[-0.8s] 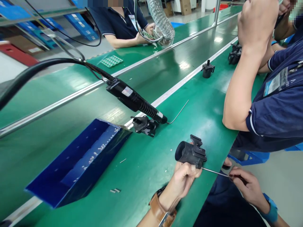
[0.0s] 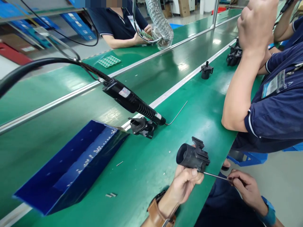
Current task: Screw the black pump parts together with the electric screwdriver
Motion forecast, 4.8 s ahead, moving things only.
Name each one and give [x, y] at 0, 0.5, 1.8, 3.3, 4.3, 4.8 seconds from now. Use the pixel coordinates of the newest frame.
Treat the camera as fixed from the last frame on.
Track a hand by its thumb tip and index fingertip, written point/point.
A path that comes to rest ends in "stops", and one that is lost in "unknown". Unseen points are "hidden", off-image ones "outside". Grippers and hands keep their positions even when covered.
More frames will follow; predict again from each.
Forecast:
black pump housing: [193, 157] [190, 157] [186, 151] [187, 153] [188, 153] [193, 155]
left hand: [198, 171]/[197, 168] [196, 173]/[190, 175] [189, 163]/[196, 158] [193, 167]/[198, 159] [195, 166]/[199, 158] [200, 170]/[199, 160]
right hand: [232, 178]/[228, 182] [235, 178]/[231, 183] [234, 185]/[229, 181] [236, 188]/[233, 185] [235, 185]/[228, 184] [230, 180]/[222, 180]

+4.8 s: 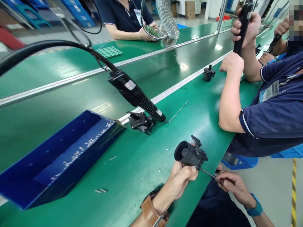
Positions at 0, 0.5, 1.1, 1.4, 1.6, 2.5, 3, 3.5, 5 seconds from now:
black pump housing: [190, 154] [186, 156] [186, 152] [185, 150] [187, 151] [172, 163] hidden hidden hidden
red-handled manual screwdriver: [218, 180] [217, 178] [219, 180] [218, 177] [220, 179] [203, 153] [187, 130] [204, 95] [204, 95]
left hand: [197, 169]/[196, 159] [194, 171]/[190, 169] [187, 162]/[194, 158] [185, 159]/[193, 155] [185, 158]/[194, 155] [181, 165]/[181, 156] unknown
right hand: [223, 182]/[215, 181] [222, 183]/[216, 180] [233, 191]/[222, 180] [232, 188]/[226, 177] [235, 191]/[229, 181] [210, 170]/[206, 161] [189, 165]/[185, 162] unknown

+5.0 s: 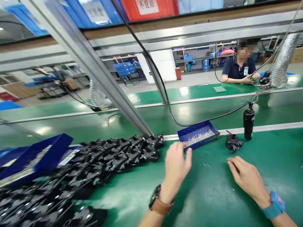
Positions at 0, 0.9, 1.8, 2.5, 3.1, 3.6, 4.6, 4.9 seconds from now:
black pump housing: hidden [211, 183] [226, 179] stops
left hand: [188, 149]/[187, 147] [209, 191]/[208, 168] [221, 179]/[217, 168] [214, 165]/[214, 171] [215, 157]/[215, 157] [215, 159]/[214, 160] [219, 163]/[218, 164] [215, 168]/[216, 173]
right hand: [231, 164]/[228, 163] [218, 190]/[214, 166] [220, 195]/[230, 169] [240, 187]/[243, 170] [241, 169]/[240, 162] [248, 169]/[247, 174] [216, 160]/[220, 167] [215, 166]/[217, 174]

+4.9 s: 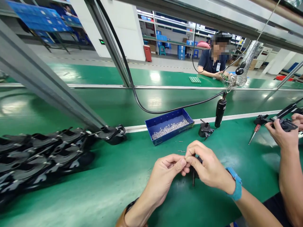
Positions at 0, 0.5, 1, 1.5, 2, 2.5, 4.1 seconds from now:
black pump housing: [196, 169] [196, 169] [199, 168] [199, 168] [199, 167] [199, 166] [200, 163]
black electric screwdriver: [221, 112] [221, 112] [221, 112] [221, 112] [221, 112] [221, 112] [230, 120]
left hand: [189, 160]/[189, 164] [184, 157]/[182, 162] [194, 164]/[191, 172] [193, 164]/[192, 172] [191, 163]/[191, 172] [193, 164]/[192, 173] [202, 164]/[196, 163]
right hand: [188, 157]/[191, 165] [200, 157]/[196, 156] [195, 174]/[191, 159] [195, 172]/[190, 160] [194, 173]/[190, 159] [194, 171]/[190, 158] [258, 111]/[252, 105]

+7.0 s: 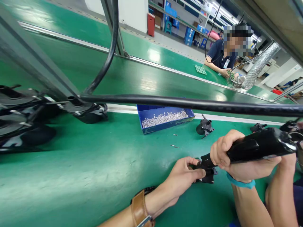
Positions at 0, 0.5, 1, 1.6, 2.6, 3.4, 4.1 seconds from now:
black pump housing: [206, 173] [206, 173] [205, 174] [204, 170] [210, 166] [211, 167] [199, 169]
black electric screwdriver: [249, 149] hidden hidden [279, 156] [254, 145] [254, 145] [284, 151]
left hand: [206, 173]/[200, 167] [205, 172]/[200, 167] [204, 173]/[199, 164] [205, 188]/[196, 156] [204, 176]/[209, 162] [200, 176]/[211, 167] [191, 180]/[197, 162]

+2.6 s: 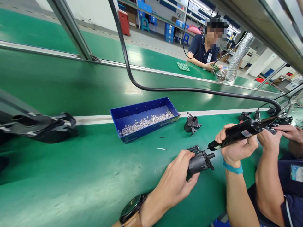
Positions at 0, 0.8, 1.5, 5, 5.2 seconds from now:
black pump housing: [199, 162] [200, 163] [190, 167] [191, 170] [191, 170]
black electric screwdriver: [235, 135] [236, 135] [255, 138] [219, 146] [217, 146]
left hand: [194, 173]/[197, 159] [190, 174]/[200, 163] [182, 180]/[187, 161] [193, 171]/[185, 171] [193, 171]/[185, 170]
right hand: [254, 132]/[227, 129] [255, 133]/[228, 129] [290, 137]/[245, 125] [242, 139]/[201, 145] [244, 145]/[201, 150]

